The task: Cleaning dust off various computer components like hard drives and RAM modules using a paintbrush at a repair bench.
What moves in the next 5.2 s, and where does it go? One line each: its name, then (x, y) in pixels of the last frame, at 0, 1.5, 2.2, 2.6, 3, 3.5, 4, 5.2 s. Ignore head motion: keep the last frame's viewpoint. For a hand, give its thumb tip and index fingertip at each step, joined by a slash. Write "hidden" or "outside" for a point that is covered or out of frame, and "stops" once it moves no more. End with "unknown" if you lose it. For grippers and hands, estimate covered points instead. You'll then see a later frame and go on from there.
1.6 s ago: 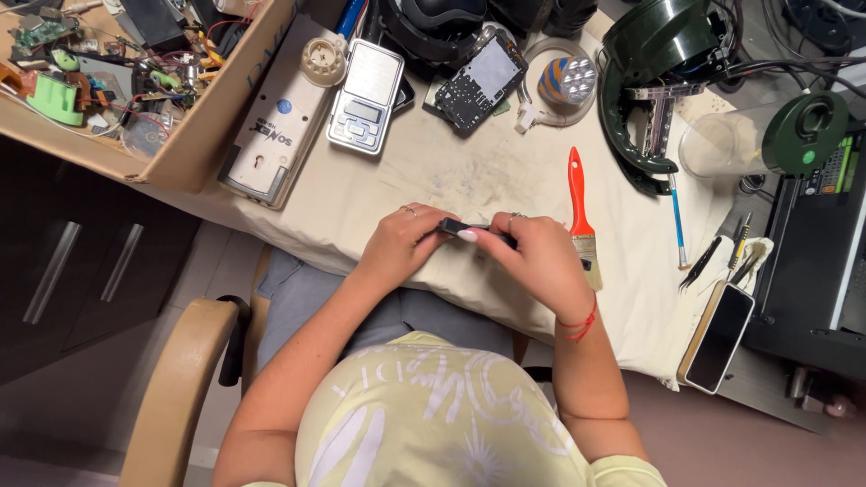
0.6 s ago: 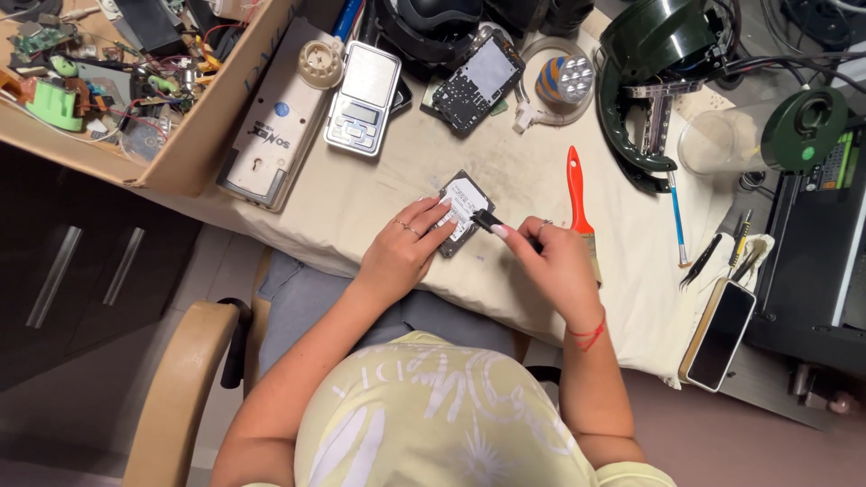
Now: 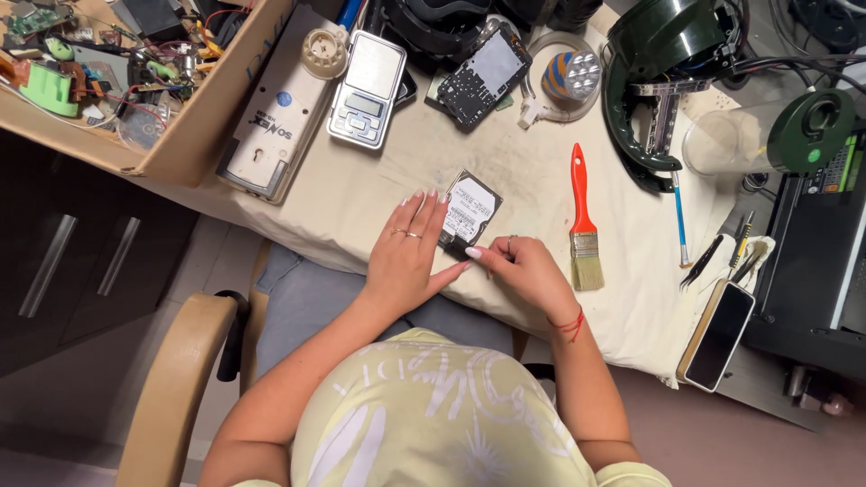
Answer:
laptop hard drive with white label: (467, 212) (466, 210) (481, 190) (481, 190) (481, 190) (482, 194) (438, 185) (372, 79)
small black cleaning brush: (490, 257) (495, 246) (498, 196) (539, 191) (528, 243) (637, 241) (630, 236) (630, 236)
left hand: (470, 262)/(444, 199) (468, 256)/(446, 200) (465, 251)/(444, 198) (464, 250)/(445, 199) (466, 246)/(443, 193) (472, 237)/(454, 184) (447, 229)/(426, 201) (371, 135)/(325, 89)
right hand: (473, 252)/(490, 275) (471, 240)/(487, 255) (484, 183)/(494, 207) (518, 176)/(535, 195) (526, 241)/(523, 248) (632, 254)/(648, 244) (610, 294)/(620, 297) (574, 295)/(587, 282)

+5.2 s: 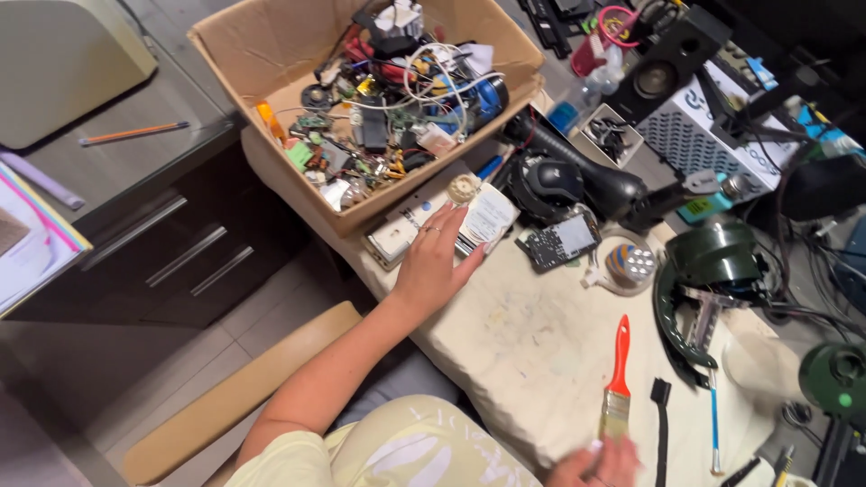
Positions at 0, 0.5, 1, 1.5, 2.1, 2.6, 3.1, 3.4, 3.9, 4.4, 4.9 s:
small black cleaning brush: (663, 426) (663, 426) (663, 426) (663, 426) (663, 426) (663, 426) (664, 422) (672, 418) (546, 356) (581, 352) (549, 368)
round gray and black component: (317, 97) hidden hidden hidden (432, 77) (552, 322) (533, 334) stops
left hand: (483, 248)/(466, 211) (333, 74)/(338, 70) (323, 96)/(322, 87) (336, 99)/(319, 80) (436, 94)/(451, 58) (557, 340)/(566, 297) (522, 348)/(542, 308) (526, 353)/(536, 304) stops
right hand: (597, 446)/(612, 437) (510, 373)/(503, 370) (513, 363)/(509, 364) (512, 361)/(506, 363) (512, 370)/(508, 367) (615, 426)/(615, 419) (651, 422)/(676, 424) (665, 435)/(672, 440) (553, 373)/(551, 351) (585, 368)/(582, 349) (549, 376)/(547, 359)

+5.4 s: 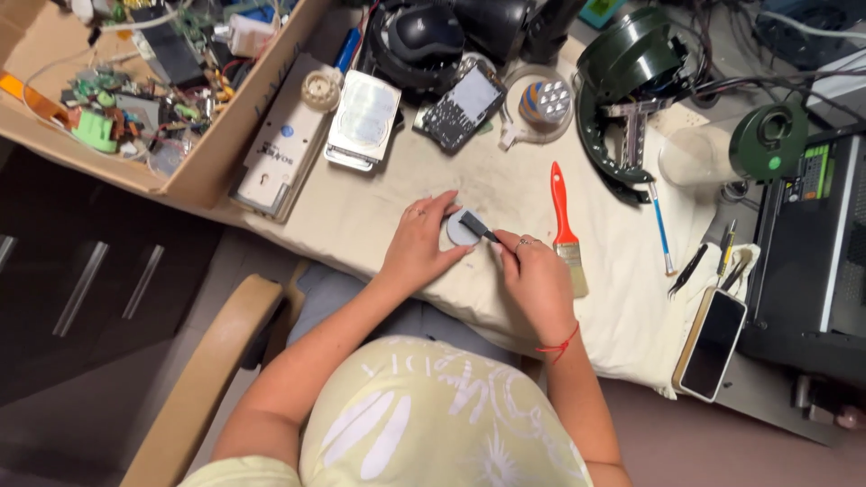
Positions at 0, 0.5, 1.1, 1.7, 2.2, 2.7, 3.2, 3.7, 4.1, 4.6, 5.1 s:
small black cleaning brush: (497, 241) (502, 235) (494, 255) (508, 243) (507, 249) (503, 233) (496, 247) (513, 229) (499, 230) (489, 253) (507, 227)
round gray and black component: (463, 229) (466, 228) (466, 228) (467, 228) (469, 227) (467, 228) (468, 227) (458, 203) (461, 222) (452, 201) (462, 218)
left hand: (466, 250)/(454, 193) (470, 250)/(456, 193) (466, 251)/(456, 193) (469, 249)/(457, 192) (470, 250)/(458, 192) (472, 249)/(458, 193) (470, 249)/(459, 193) (441, 209)/(453, 175) (450, 219)/(470, 193) (440, 208)/(452, 176) (454, 229)/(463, 191)
right hand: (499, 250)/(494, 235) (502, 241)/(496, 225) (493, 261)/(483, 248) (510, 249)/(501, 237) (510, 255)/(501, 242) (502, 242)/(496, 226) (501, 258)/(492, 244) (515, 234)/(509, 226) (491, 228)/(487, 224) (488, 256)/(486, 252) (504, 226)/(498, 223)

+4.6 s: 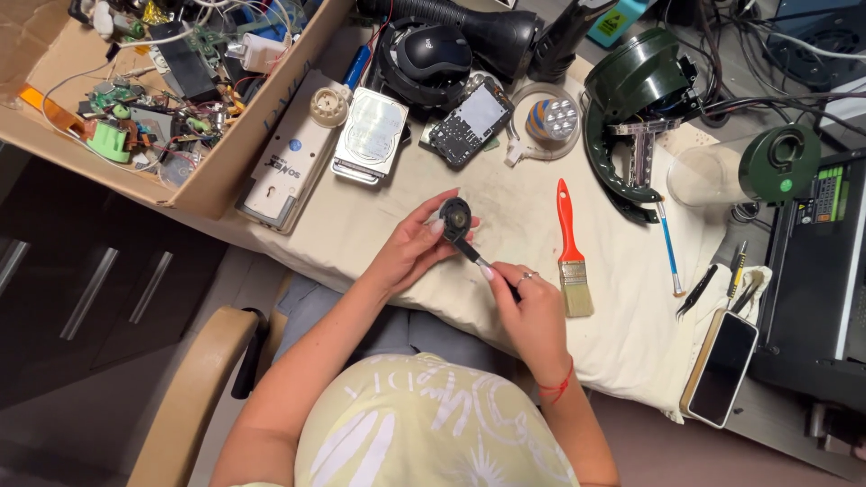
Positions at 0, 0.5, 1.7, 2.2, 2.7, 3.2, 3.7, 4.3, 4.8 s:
small black cleaning brush: (490, 271) (509, 244) (512, 259) (516, 250) (508, 250) (511, 263) (505, 285) (500, 282) (499, 279)
round gray and black component: (455, 216) (464, 234) (455, 219) (462, 228) (456, 222) (436, 208) (374, 133) (378, 124) (373, 123)
left hand: (442, 223)/(456, 192) (456, 245)/(466, 207) (444, 223)/(458, 195) (449, 234)/(465, 204) (444, 227)/(458, 195) (423, 217)/(433, 181) (389, 155)/(360, 106) (390, 152)/(368, 109) (208, 69)/(186, 87)
right hand: (490, 273)/(487, 268) (507, 243)/(500, 240) (513, 259)/(509, 254) (515, 250)/(514, 248) (506, 249)/(507, 247) (516, 266)/(509, 262) (503, 285)/(510, 288) (496, 280)/(505, 288) (499, 279)/(506, 286)

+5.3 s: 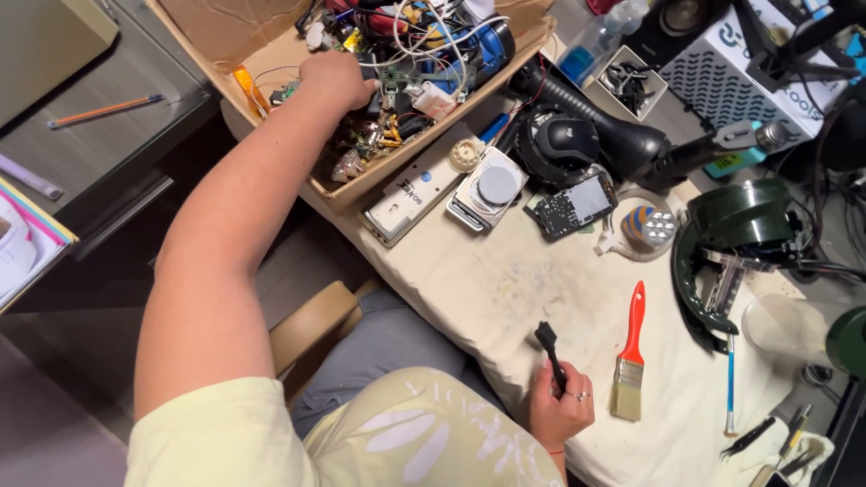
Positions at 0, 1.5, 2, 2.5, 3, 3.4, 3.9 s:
small black cleaning brush: (556, 365) (507, 236) (550, 364) (605, 383) (611, 368) (573, 367) (603, 353)
black rectangular module: hidden hidden hidden (401, 83) (565, 268) (552, 308) (550, 306)
left hand: (380, 81)/(340, 80) (374, 106)/(345, 87) (358, 106)/(333, 69) (397, 98)/(406, 107) (553, 259)/(579, 286) (547, 293)/(549, 317) (543, 291)/(545, 317)
right hand: (553, 361)/(560, 365) (494, 224)/(524, 197) (536, 363)/(524, 353) (590, 386)/(602, 373) (593, 376)/(599, 360) (550, 366)/(542, 373) (592, 357)/(582, 361)

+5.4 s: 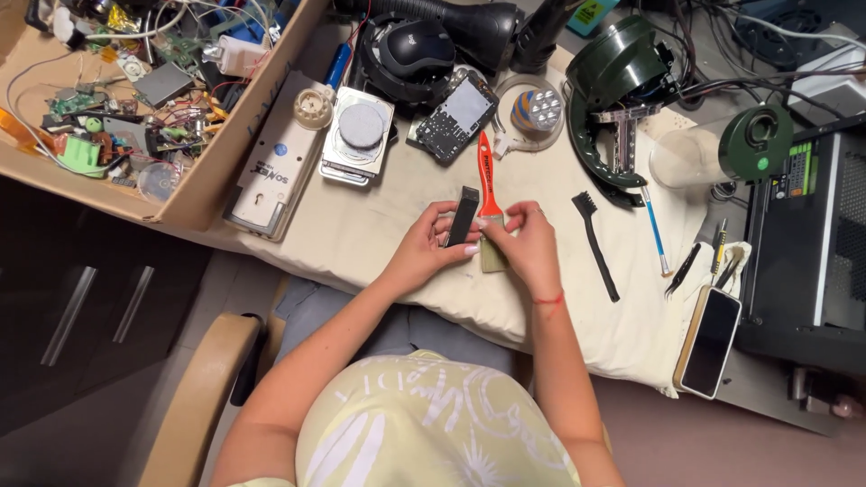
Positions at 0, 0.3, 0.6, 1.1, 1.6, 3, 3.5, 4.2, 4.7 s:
black rectangular module: (463, 218) (464, 215) (460, 222) (448, 215) (443, 214) (440, 224) (438, 225) (429, 221) (434, 234)
red-handled paintbrush: (489, 203) (508, 201) (571, 200) (484, 275) (502, 261) (515, 249) (531, 241) (494, 274) (498, 250)
left hand: (475, 253)/(463, 207) (466, 238)/(462, 205) (467, 239)/(461, 205) (435, 212)/(446, 195) (432, 208)/(448, 197) (431, 203)/(461, 227) (434, 209)/(462, 220) (418, 198)/(461, 208) (423, 204)/(465, 228)
right hand: (485, 225)/(509, 216) (498, 212)/(500, 208) (532, 197)/(555, 176) (454, 276)/(455, 260) (460, 259)/(457, 247) (479, 233)/(479, 220) (506, 212)/(506, 203) (461, 252)/(461, 241) (469, 224)/(467, 212)

